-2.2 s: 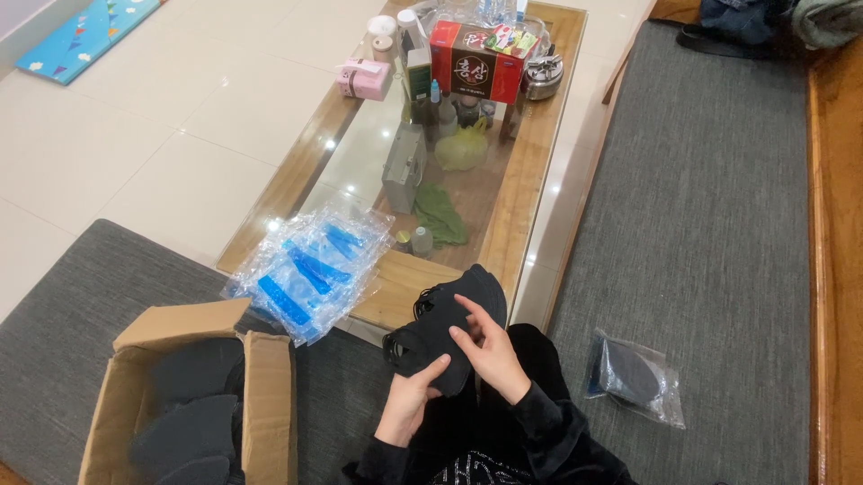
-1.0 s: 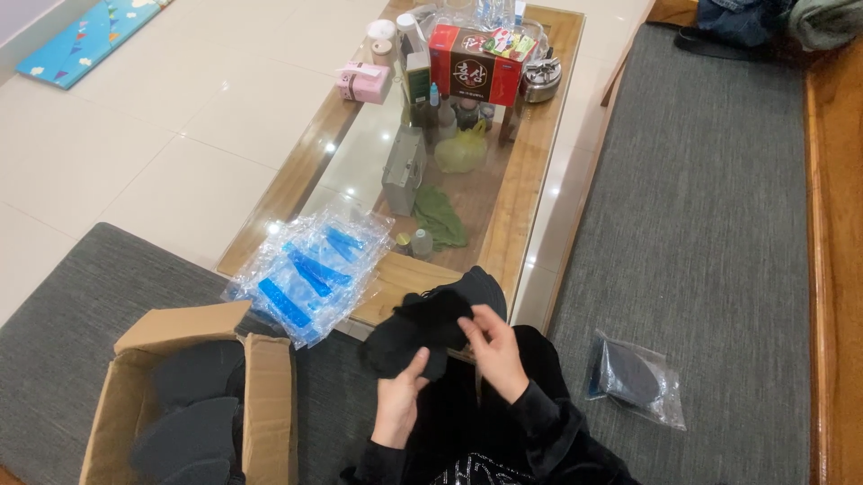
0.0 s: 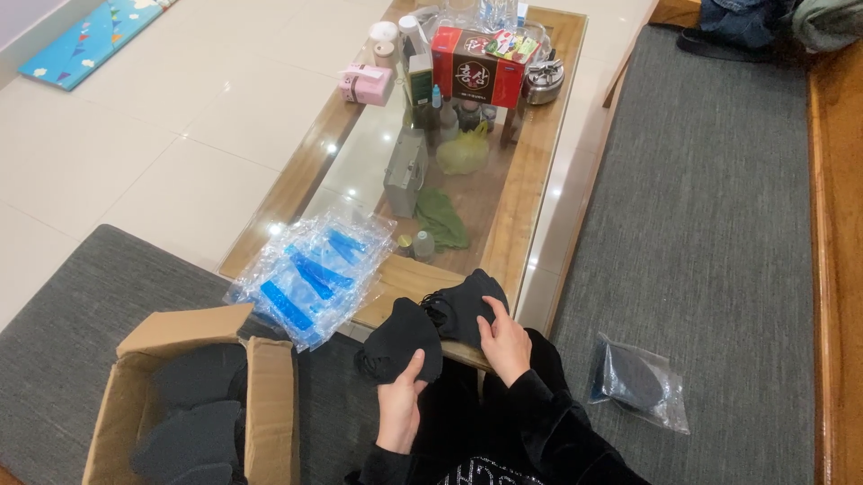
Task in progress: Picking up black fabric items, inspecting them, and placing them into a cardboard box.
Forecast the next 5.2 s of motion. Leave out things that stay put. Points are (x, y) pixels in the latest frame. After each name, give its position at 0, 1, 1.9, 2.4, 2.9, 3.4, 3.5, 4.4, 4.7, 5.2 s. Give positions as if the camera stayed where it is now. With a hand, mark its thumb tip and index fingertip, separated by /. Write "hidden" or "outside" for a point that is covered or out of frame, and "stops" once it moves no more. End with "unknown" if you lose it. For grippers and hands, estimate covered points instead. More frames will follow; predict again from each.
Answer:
handful of black fabric masks: (402, 345) (425, 356) (383, 346) (394, 347) (401, 346) (418, 350) (424, 351) (416, 354) (407, 352) (381, 347)
black fabric mask: hidden (431, 341) (462, 298) (465, 305) (468, 304) hidden hidden hidden hidden hidden
black fabric mask: hidden hidden hidden hidden hidden hidden hidden (427, 341) (433, 331) (464, 300)
left hand: (419, 356)/(418, 346) (446, 364)/(441, 355) (400, 352)/(390, 338) (410, 355)/(399, 340) (415, 351)/(403, 338) (432, 357)/(424, 343) (437, 359)/(431, 346) (441, 359)/(436, 349) (433, 355)/(424, 341) (396, 352)/(386, 337)
right hand: (483, 322)/(486, 301) (451, 331)/(455, 322) (483, 312)/(487, 306) (486, 321)/(498, 297) (485, 322)/(491, 301) (482, 314)/(481, 301) (475, 312)/(469, 305) (445, 346)/(449, 337) (445, 360)/(446, 353) (483, 318)/(489, 306)

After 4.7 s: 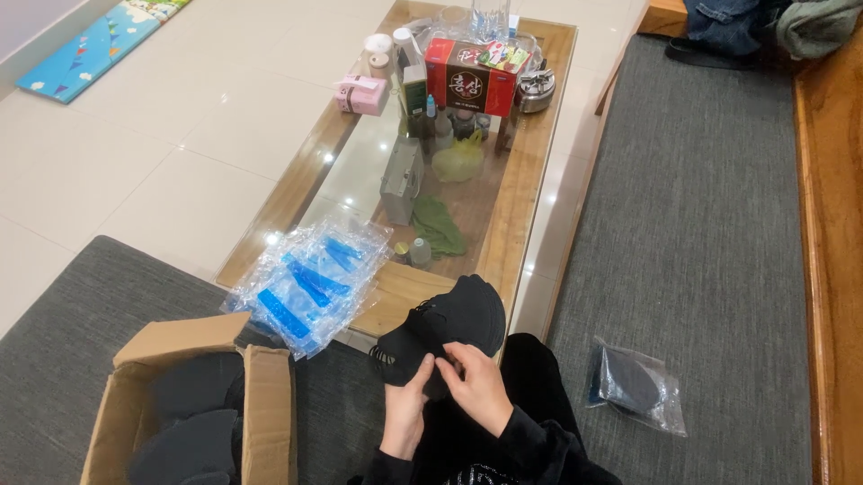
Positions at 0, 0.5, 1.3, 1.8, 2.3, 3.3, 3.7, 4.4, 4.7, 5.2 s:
handful of black fabric masks: (403, 358) (378, 354) (394, 352) (397, 353) (430, 361) (400, 357) (384, 352) (405, 353) (430, 357) (413, 356)
black fabric mask: (429, 337) (460, 305) (463, 310) (463, 309) hidden hidden hidden hidden hidden hidden
black fabric mask: hidden hidden hidden hidden (431, 348) (431, 323) (460, 308) (462, 309) hidden hidden
left hand: (429, 360)/(420, 347) (392, 359)/(383, 343) (407, 358)/(396, 340) (403, 355)/(398, 341) (441, 367)/(435, 351) (415, 363)/(414, 355) (395, 360)/(392, 345) (412, 359)/(413, 346) (437, 363)/(433, 351) (431, 357)/(431, 354)
right hand: (442, 365)/(442, 358) (478, 323)/(485, 310) (481, 330)/(485, 305) (481, 330)/(485, 304) (455, 327)/(452, 314) (465, 329)/(466, 319) (478, 324)/(488, 310) (476, 324)/(487, 301) (453, 330)/(453, 311) (442, 354)/(443, 341)

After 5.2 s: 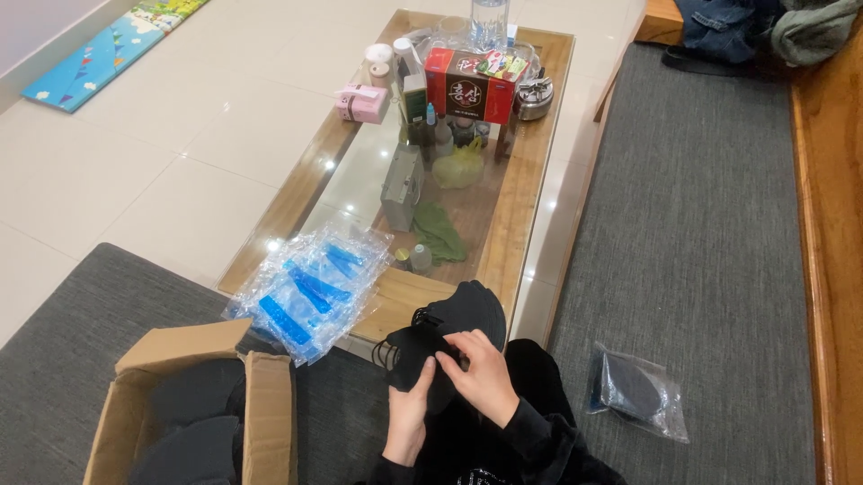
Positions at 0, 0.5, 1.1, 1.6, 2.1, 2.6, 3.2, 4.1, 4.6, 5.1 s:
handful of black fabric masks: (414, 361) (397, 362) (407, 361) (432, 368) (411, 366) (422, 373) (402, 357) (425, 364) (442, 332) (458, 318)
black fabric mask: (422, 350) (451, 314) (459, 316) hidden hidden hidden hidden hidden hidden hidden
black fabric mask: hidden hidden hidden hidden (420, 352) (436, 325) (458, 313) (465, 308) hidden hidden
left hand: (431, 362)/(431, 359) (403, 366)/(402, 360) (413, 367)/(414, 361) (443, 370)/(439, 361) (425, 362)/(426, 364) (425, 368)/(395, 388) (405, 367)/(414, 362) (432, 369)/(436, 368) (428, 368)/(422, 357) (426, 371)/(422, 357)
right hand: (442, 358)/(443, 345) (474, 321)/(476, 314) (477, 326)/(493, 298) (447, 341)/(446, 320) (438, 364)/(441, 355) (463, 334)/(465, 324) (479, 324)/(487, 311) (443, 357)/(448, 355) (461, 333)/(465, 335) (476, 324)/(488, 296)

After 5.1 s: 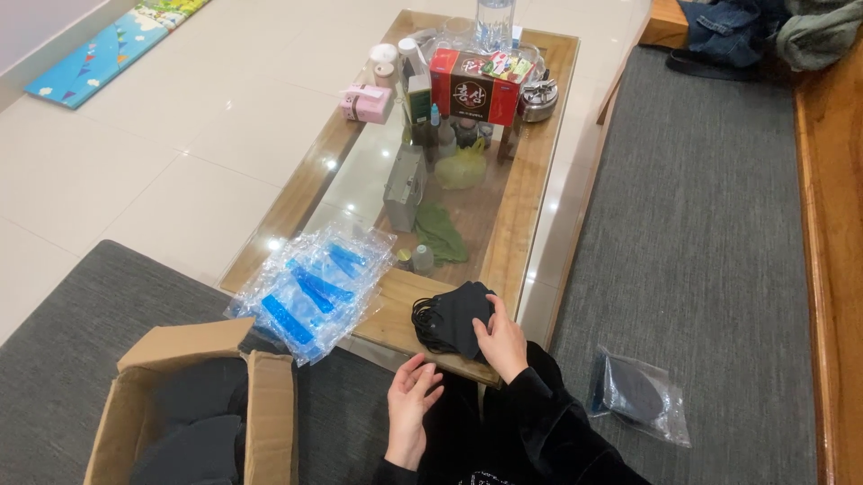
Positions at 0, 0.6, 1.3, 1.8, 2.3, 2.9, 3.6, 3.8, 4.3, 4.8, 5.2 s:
left hand: (429, 370)/(425, 357) (428, 372)/(425, 358) (436, 358)/(422, 328) (440, 346)/(448, 313) (450, 348)/(450, 305) (447, 355)/(457, 316) (454, 351)/(461, 317) (457, 355)/(458, 310) (456, 351)/(461, 315) (460, 353)/(464, 314) (455, 353)/(464, 309)
right hand: (478, 324)/(490, 297) (474, 324)/(497, 294) (466, 340)/(483, 310) (461, 347)/(465, 315) (463, 348)/(468, 311) (469, 350)/(465, 318) (470, 351)/(466, 323) (473, 352)/(469, 311) (476, 348)/(471, 318) stops

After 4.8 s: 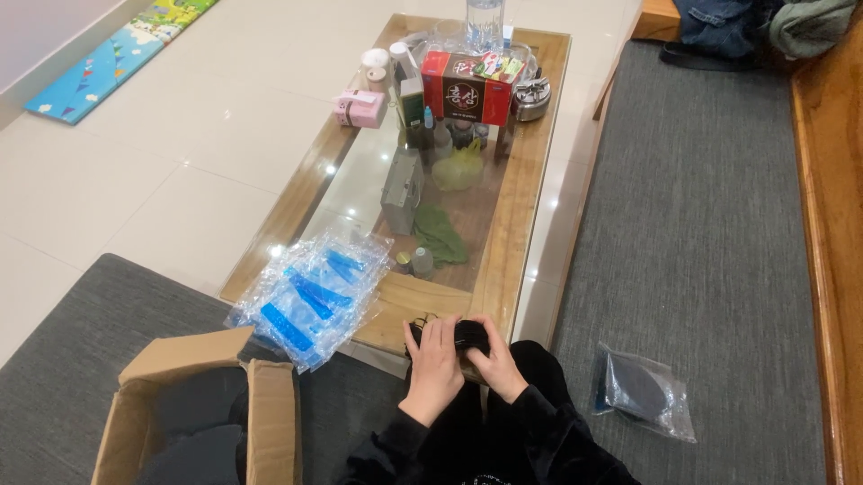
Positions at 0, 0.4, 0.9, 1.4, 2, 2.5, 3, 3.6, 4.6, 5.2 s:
stack of black fabric masks: (462, 334) (463, 334) (461, 331) (453, 343) (446, 342) (470, 331) (468, 334) (490, 325) stops
clear plastic bag with blue strip: hidden hidden hidden hidden hidden hidden hidden (425, 300) (402, 284) (408, 287)
clear plastic bag with blue strip: hidden hidden hidden hidden hidden hidden (344, 262) (385, 294) (381, 275) (381, 275)
left hand: (456, 356)/(458, 316) (451, 356)/(458, 311) (456, 352)/(451, 307) (431, 335)/(451, 330) (408, 330)/(442, 320) (375, 294)/(348, 272) (359, 292)/(354, 288) (404, 340)/(409, 332) (418, 306)/(423, 302) (427, 310)/(414, 301)
right hand: (473, 353)/(466, 323) (473, 352)/(467, 321) (470, 347)/(467, 322) (471, 351)/(459, 345) (456, 356)/(449, 323) (474, 333)/(474, 321) (472, 336)/(473, 325) (503, 332)/(494, 323) (500, 328)/(502, 307) (494, 332)/(494, 310)

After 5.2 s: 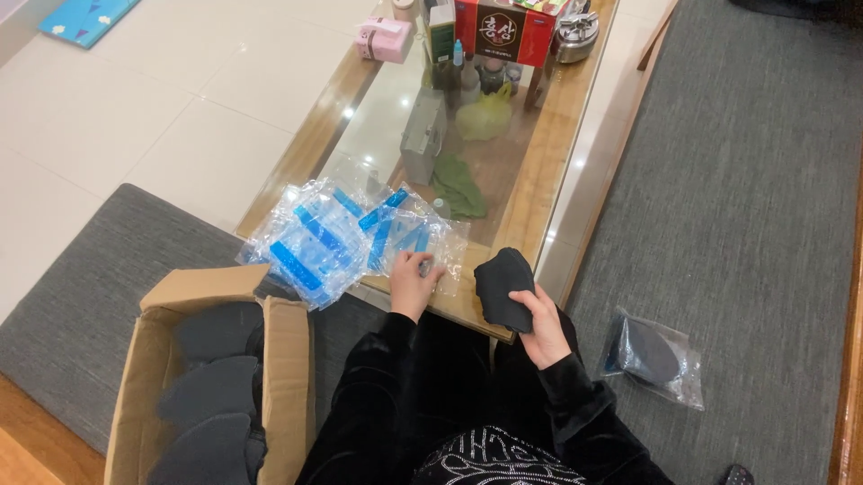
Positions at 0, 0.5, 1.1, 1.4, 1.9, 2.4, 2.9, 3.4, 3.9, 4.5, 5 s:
stack of black fabric masks: (506, 290) (489, 283) (469, 285) (465, 284) (460, 279) (491, 272) (485, 300) (476, 332) (457, 297) (478, 306) (467, 308)
clear plastic bag with blue strip: (425, 245) (417, 241) (426, 235) (433, 245) (435, 263) (482, 244) (457, 291) (472, 328) (454, 301) (474, 303) (467, 307)
clear plastic bag with blue strip: (395, 224) (395, 224) (395, 224) (395, 224) (396, 242) (354, 233) (343, 228) stops
left hand: (443, 270)/(430, 260) (430, 264)/(429, 265) (428, 267)/(427, 272) (444, 282)/(442, 285) (377, 260)/(370, 268) (348, 252)/(343, 254) (439, 293)/(411, 261) (468, 328)/(471, 309) (437, 302)/(450, 289) (455, 302)/(459, 280) (461, 314)/(462, 289)
right hand: (511, 296)/(513, 275) (493, 284)/(496, 273) (470, 287)/(477, 275) (463, 277)/(466, 267) (458, 276)/(465, 264) (496, 270)/(498, 260) (480, 308)/(491, 280) (468, 317)/(469, 298) (472, 332)/(490, 275) (477, 327)/(479, 295) (471, 329)/(480, 282)

